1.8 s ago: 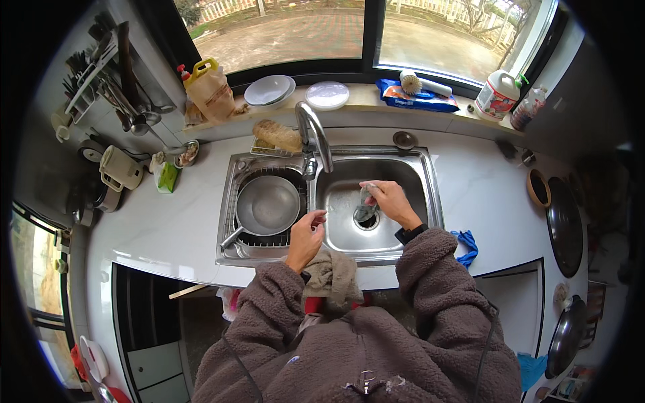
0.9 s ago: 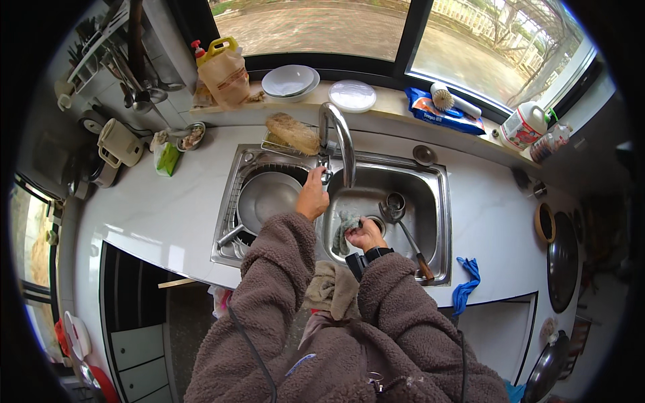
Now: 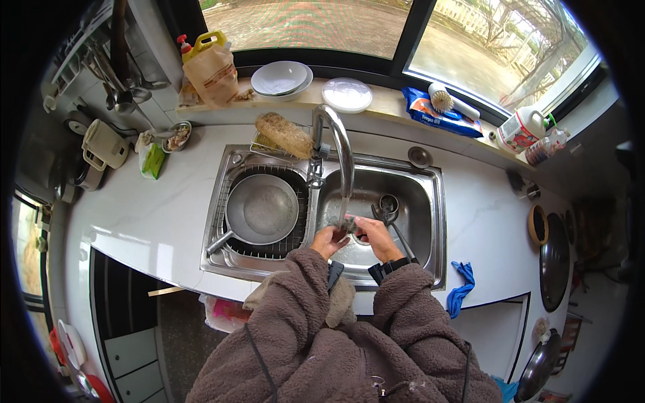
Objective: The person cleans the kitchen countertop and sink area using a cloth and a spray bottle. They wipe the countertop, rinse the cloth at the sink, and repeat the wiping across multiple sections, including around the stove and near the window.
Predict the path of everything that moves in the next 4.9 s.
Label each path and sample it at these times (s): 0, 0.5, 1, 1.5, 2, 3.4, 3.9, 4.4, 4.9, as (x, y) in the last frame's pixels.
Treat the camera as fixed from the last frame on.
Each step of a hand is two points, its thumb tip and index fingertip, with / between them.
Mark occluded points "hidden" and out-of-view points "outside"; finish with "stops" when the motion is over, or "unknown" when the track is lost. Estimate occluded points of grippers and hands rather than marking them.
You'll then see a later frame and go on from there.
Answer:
green-grey patterned dishcloth: (346, 227) (339, 240) (340, 228) (336, 249) (332, 244) (337, 233) (338, 228) (352, 245) (346, 232)
metal sink strainer basket: (388, 205) (388, 205) (388, 205) (387, 204) (387, 202) (365, 231) stops
left hand: (337, 226)/(340, 223) (334, 232)/(342, 233) (333, 236)/(339, 235) (327, 241)/(336, 243) (325, 233)/(332, 237) (332, 228)/(336, 229) (352, 241)/(341, 229) (357, 230)/(353, 239) (349, 239)/(340, 224)
right hand: (356, 219)/(348, 217) (346, 220)/(338, 218) (365, 214)/(360, 213) (385, 212)/(388, 205) (377, 216)/(376, 212) (342, 219)/(333, 230) (344, 222)/(337, 234) (347, 218)/(335, 213) (341, 212)/(339, 206)

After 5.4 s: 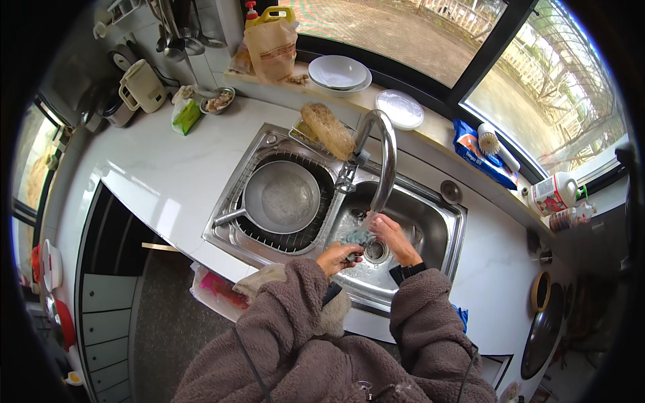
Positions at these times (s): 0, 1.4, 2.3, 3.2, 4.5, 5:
green-grey patterned dishcloth: (357, 242) hidden (372, 244) (362, 255) (510, 340) (496, 329)
blue rubber gloves: (463, 318) (463, 318) (463, 318) (463, 318) (463, 318) (449, 320)
left hand: (362, 248)/(361, 249) (378, 247)/(372, 243) (359, 239)/(359, 238) (377, 244)/(378, 228) (433, 337)/(442, 325) (441, 317)/(440, 307)
right hand: (376, 218)/(367, 214) (375, 217)/(368, 211) (392, 244)/(387, 238) (374, 255)/(370, 250) (519, 351)/(517, 334) (484, 325)/(489, 320)

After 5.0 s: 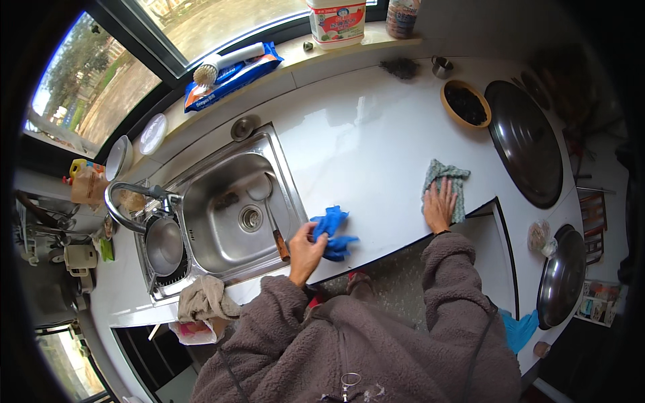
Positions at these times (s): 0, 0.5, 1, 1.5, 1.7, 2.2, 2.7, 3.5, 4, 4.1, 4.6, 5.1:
green-grey patterned dishcloth: (446, 185) (239, 204) (457, 190) (264, 193) (264, 183) (458, 163) (317, 96) (390, 202) (277, 264) (253, 268) (265, 258) (379, 192)
blue rubber gloves: (333, 233) (208, 259) (227, 270) (242, 255) (235, 253) (235, 269) (243, 270) (236, 281) (205, 315) (202, 324) (209, 322) (263, 288)
metal spatula with wooden handle: (271, 217) (271, 217) (271, 217) (271, 217) (271, 217) (271, 217) (271, 217) (271, 217) (255, 228) (242, 231) (222, 221) (222, 221)
left hand: (325, 235)/(318, 225) (200, 256)/(197, 251) (222, 267)/(216, 263) (238, 254)/(232, 249) (232, 252)/(227, 247) (236, 268)/(231, 264) (247, 277)/(239, 275) (241, 279)/(235, 273) (212, 311)/(205, 305) (208, 319)/(201, 313) (215, 313)/(209, 307) (281, 285)/(276, 273)
right hand: (425, 193)/(432, 182) (270, 187)/(252, 183) (432, 187)/(441, 174) (269, 185)/(258, 184) (297, 164)/(280, 160) (425, 153)/(444, 150) (288, 118)/(295, 100) (372, 239)/(375, 211) (263, 303)/(258, 276) (243, 304)/(239, 279) (272, 290)/(259, 272) (371, 230)/(375, 205)

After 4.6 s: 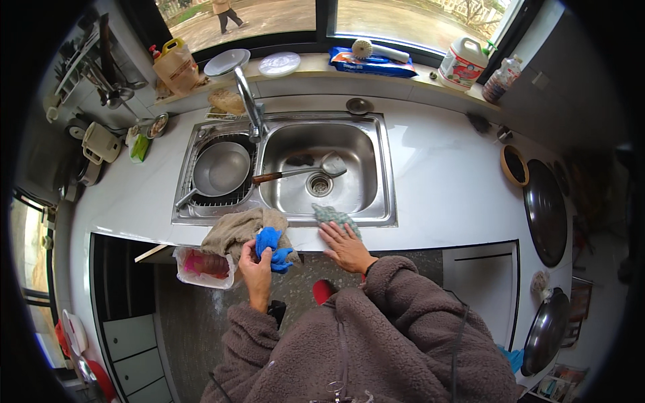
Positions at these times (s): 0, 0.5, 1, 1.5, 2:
green-grey patterned dishcloth: (335, 219) (442, 203) (438, 166) (427, 175) (373, 192)
blue rubber gloves: (272, 249) (368, 224) (438, 203) (436, 188) (436, 188)
left hand: (267, 248)/(261, 241) (358, 241)/(356, 228) (426, 236)/(427, 219) (350, 228)/(351, 217) (308, 224)/(311, 215)
right hand: (326, 251)/(322, 230) (426, 231)/(434, 213) (433, 195)/(431, 176) (428, 168)/(423, 160) (382, 200)/(382, 199)

